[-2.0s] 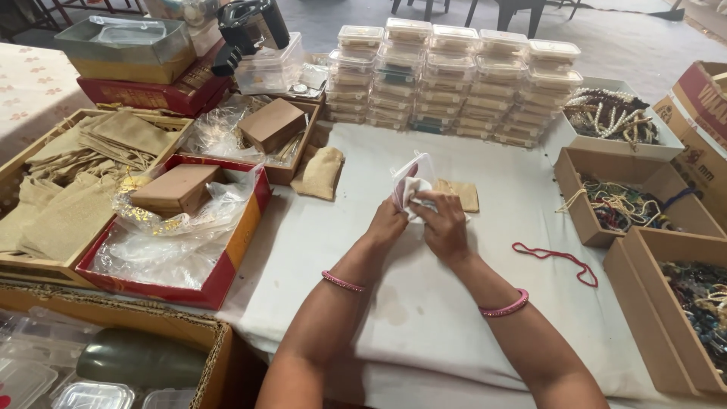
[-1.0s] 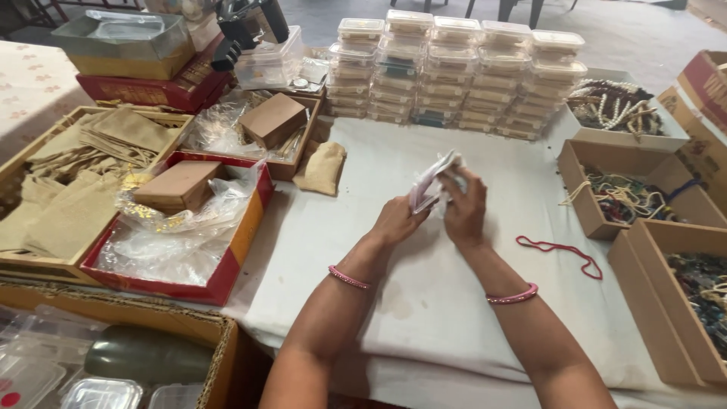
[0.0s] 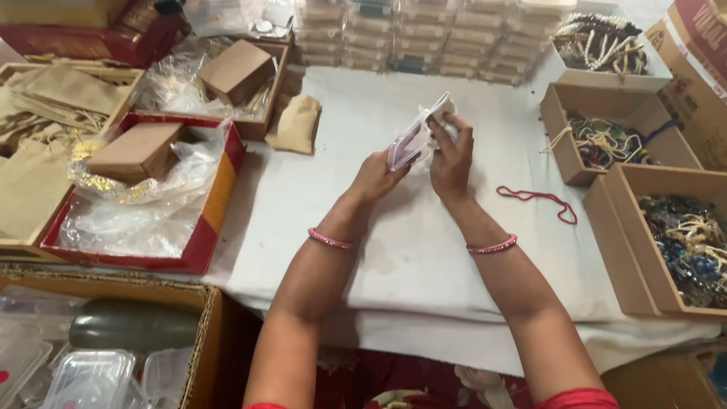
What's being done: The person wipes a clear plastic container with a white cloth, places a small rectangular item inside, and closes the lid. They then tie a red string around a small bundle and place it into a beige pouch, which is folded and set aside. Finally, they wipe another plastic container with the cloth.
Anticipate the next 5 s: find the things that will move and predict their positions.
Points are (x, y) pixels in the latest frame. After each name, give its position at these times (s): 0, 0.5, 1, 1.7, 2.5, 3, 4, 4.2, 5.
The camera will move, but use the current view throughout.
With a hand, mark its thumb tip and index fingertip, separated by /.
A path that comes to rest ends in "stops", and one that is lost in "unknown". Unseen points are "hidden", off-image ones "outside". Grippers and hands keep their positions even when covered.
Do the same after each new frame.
clear plastic container with lid: (416, 136) (412, 142) (408, 133) (405, 126) (385, 119) (390, 116) (346, 131) (348, 138) (348, 138)
white wiping cloth: (435, 123) (441, 123) (441, 152) (412, 147) (408, 136) (428, 131) (490, 138) stops
small folded beige pouch: (437, 154) (437, 154) (437, 154) (437, 154) (437, 154) (437, 154) (418, 164) (425, 165) (420, 152)
left hand: (411, 163)/(412, 139) (414, 166)/(417, 128) (414, 155)/(395, 119) (387, 128)/(405, 117) (376, 127)/(377, 109) (395, 135)/(400, 121) (391, 159)/(382, 139) (411, 169)/(410, 159) (410, 175)/(415, 158)
right hand: (439, 141)/(428, 119) (446, 144)/(440, 130) (451, 128)/(441, 128) (421, 151)/(419, 119) (408, 160)/(403, 146) (450, 141)/(442, 129) (428, 175)/(428, 171) (445, 154)/(455, 150) (420, 179)/(423, 166)

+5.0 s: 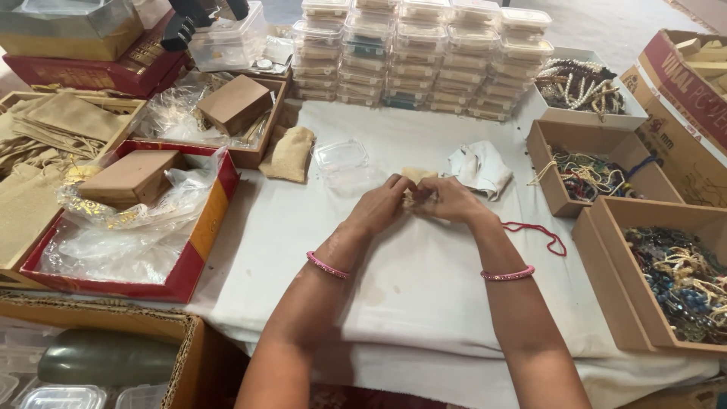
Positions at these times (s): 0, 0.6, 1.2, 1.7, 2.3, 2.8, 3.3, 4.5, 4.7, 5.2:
clear plastic container with lid: (345, 167) (345, 167) (345, 167) (359, 166) (387, 184) (400, 173) (398, 189) (394, 188) (391, 186) (355, 142)
small folded beige pouch: (417, 185) (422, 205) (422, 203) (417, 198) (390, 186) (392, 186) (396, 191) (392, 188) (387, 185) (351, 141)
left hand: (406, 204)/(411, 187) (415, 200)/(412, 194) (413, 194)/(408, 191) (355, 175)/(341, 158) (383, 192)/(383, 168) (386, 189)/(384, 184) (393, 198)/(361, 138) (386, 205)/(386, 182) (389, 201)/(386, 178) (363, 157)/(335, 139)
right hand: (415, 208)/(419, 195) (423, 202)/(422, 194) (419, 193)/(418, 190) (419, 194)/(421, 191) (401, 187)/(398, 181) (392, 205)/(392, 198) (443, 160)/(434, 151) (403, 209)/(407, 191) (400, 207)/(404, 188) (375, 151)/(377, 143)

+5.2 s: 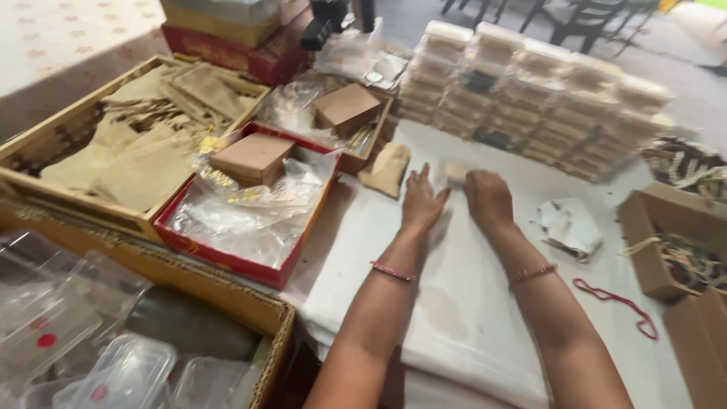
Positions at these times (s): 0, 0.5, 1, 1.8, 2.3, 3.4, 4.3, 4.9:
clear plastic container with lid: (457, 174) (431, 136) stops
white wiping cloth: (569, 227) (569, 227) (569, 227) (569, 227) (547, 211) (463, 220) (503, 221) (504, 214)
small folded beige pouch: (456, 173) (431, 135) stops
red beaded string loop: (616, 303) (616, 303) (616, 303) (475, 228) (455, 226) (443, 218) (469, 216) (470, 216)
left hand: (448, 188)/(423, 163) (449, 200)/(436, 180) (432, 194)/(428, 184) (473, 220)/(476, 207) (428, 202)/(426, 197) (436, 211)/(430, 209) (438, 206)/(432, 200) (441, 207)/(435, 202)
right hand: (465, 186)/(469, 178) (444, 169)/(450, 142) (638, 252)/(637, 241) (499, 216)/(503, 210) (533, 230)/(540, 224) (479, 227)/(469, 223) (508, 228)/(507, 224) (506, 226)/(502, 217)

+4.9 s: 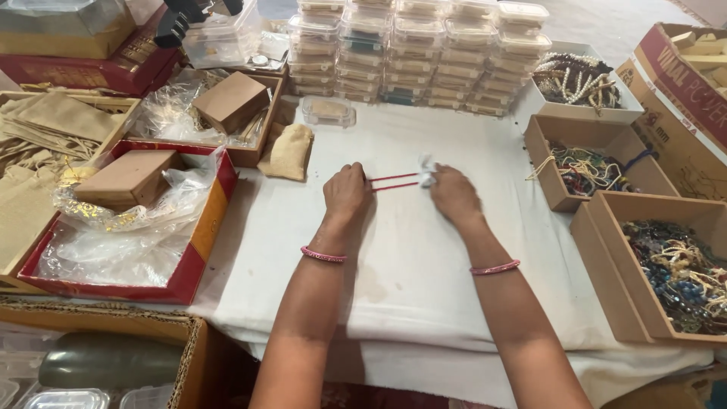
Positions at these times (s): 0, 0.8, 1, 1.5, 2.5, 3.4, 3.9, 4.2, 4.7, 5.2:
white wiping cloth: (427, 172) (450, 168) (387, 174) (440, 163) (413, 171) (437, 157) (452, 167) (386, 181) (415, 159) (451, 166)
red beaded string loop: (395, 182) (407, 182) (435, 176) (407, 186) (393, 185) (407, 184) (411, 184) (436, 179) (403, 184) (415, 185)
left hand: (366, 180)/(360, 176) (371, 182)/(364, 180) (371, 188)/(365, 185) (378, 187)/(369, 183) (378, 188)/(365, 181) (375, 185)/(365, 180) (376, 186)/(370, 181) (381, 190)/(368, 178) (393, 196)/(390, 191) (385, 194)/(384, 192)
right hand: (431, 182)/(427, 174) (454, 180)/(455, 177) (398, 186)/(398, 171) (441, 178)/(447, 176) (428, 182)/(421, 177) (444, 174)/(437, 160) (456, 184)/(450, 176) (413, 189)/(392, 175) (432, 176)/(419, 161) (457, 180)/(450, 175)

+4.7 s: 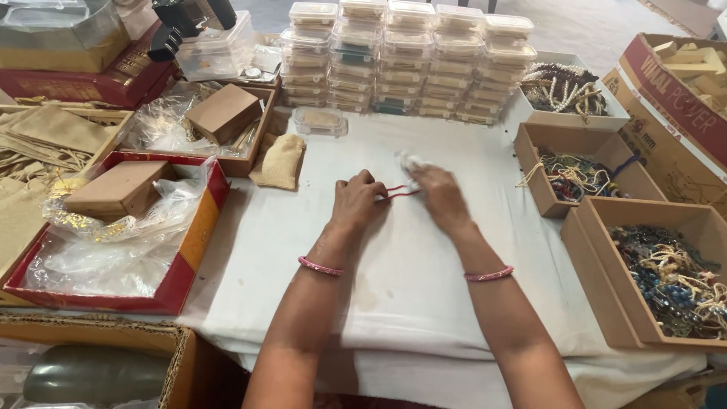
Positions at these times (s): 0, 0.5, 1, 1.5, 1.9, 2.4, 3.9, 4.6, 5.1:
white wiping cloth: (409, 166) (445, 172) (427, 173) (411, 178) (405, 177) (424, 168) (457, 174) (403, 189) (380, 181)
red beaded string loop: (399, 191) (410, 192) (405, 194) (394, 193) (397, 197) (397, 188) (404, 192) (380, 187) (422, 176)
left hand: (389, 202)/(385, 197) (380, 201)/(380, 199) (380, 204)/(381, 200) (382, 196)/(377, 195) (397, 201)/(398, 192) (374, 189)/(367, 187) (371, 190)/(373, 187) (358, 188)/(361, 188) (366, 189)/(363, 187)
right hand: (426, 183)/(413, 168) (451, 186)/(444, 181) (441, 189)/(431, 183) (423, 191)/(412, 182) (422, 183)/(415, 176) (433, 182)/(429, 177) (435, 185)/(457, 173) (423, 196)/(412, 192) (390, 199)/(380, 190)

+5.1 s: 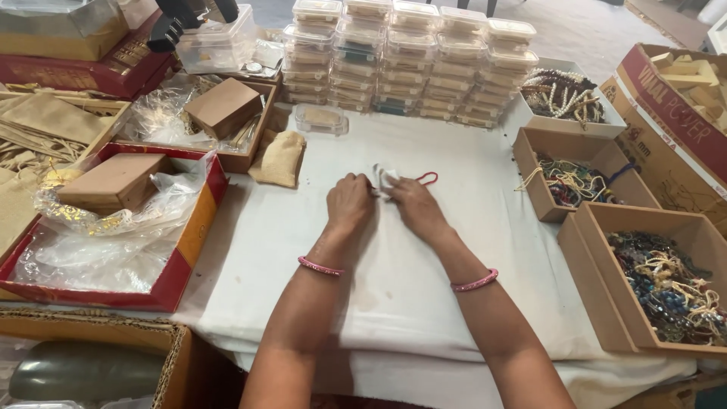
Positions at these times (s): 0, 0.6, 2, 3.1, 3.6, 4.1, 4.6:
white wiping cloth: (387, 182) (489, 200) stops
red beaded string loop: (425, 178) (396, 187) (401, 205) (388, 174) (393, 191) (395, 179) (397, 182)
left hand: (369, 189)/(366, 187) (361, 188)/(356, 184) (399, 186)/(395, 196) (386, 180)/(391, 163) (390, 194)/(389, 192) (394, 178)/(398, 179) (394, 191)/(397, 177)
right hand: (394, 200)/(383, 190) (427, 188)/(422, 183) (410, 189)/(414, 184) (393, 198)/(399, 195) (398, 196)/(399, 191) (396, 196)/(399, 183) (399, 193)/(406, 184)

